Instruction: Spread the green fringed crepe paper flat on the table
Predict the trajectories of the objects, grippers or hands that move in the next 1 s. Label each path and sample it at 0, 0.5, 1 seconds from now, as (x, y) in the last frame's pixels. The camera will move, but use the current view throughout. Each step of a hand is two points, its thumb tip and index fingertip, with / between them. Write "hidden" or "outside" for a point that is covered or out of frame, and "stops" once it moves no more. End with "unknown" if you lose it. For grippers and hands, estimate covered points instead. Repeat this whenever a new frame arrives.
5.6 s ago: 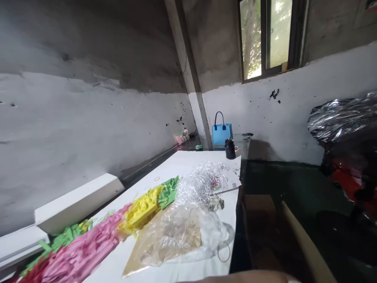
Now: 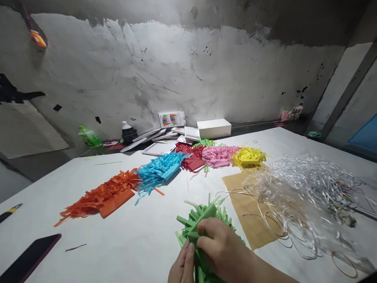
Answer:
right hand: (202, 246)/(198, 249) (212, 247)/(209, 250) (209, 229)/(203, 228)

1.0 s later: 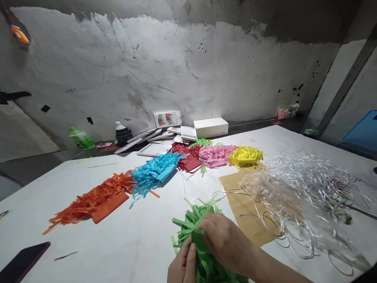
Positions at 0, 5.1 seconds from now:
green fringed crepe paper stack: (200, 236) (267, 153)
right hand: (205, 233)/(198, 232) outside/(213, 273)

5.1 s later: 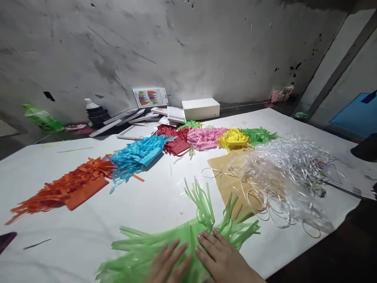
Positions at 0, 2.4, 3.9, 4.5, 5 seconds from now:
right hand: (200, 274)/(196, 248) (210, 236)/(208, 244) (199, 240)/(201, 240) (196, 241)/(195, 228) (201, 238)/(207, 244)

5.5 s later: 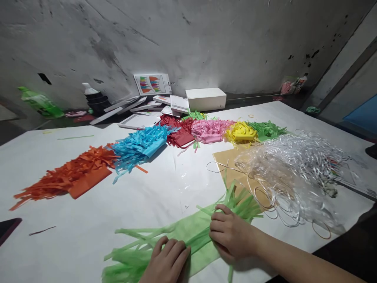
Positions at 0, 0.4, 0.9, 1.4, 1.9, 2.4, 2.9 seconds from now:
left hand: (183, 257)/(193, 252) (185, 250)/(190, 252) (178, 245)/(180, 248) (180, 245)/(187, 247) (180, 241)/(187, 244) (176, 245)/(183, 250) (184, 241)/(185, 254)
right hand: (213, 240)/(217, 241) (209, 237)/(215, 240) (211, 226)/(213, 231) (205, 235)/(207, 236) (202, 230)/(201, 231) (206, 232)/(208, 235) (203, 242)/(209, 242)

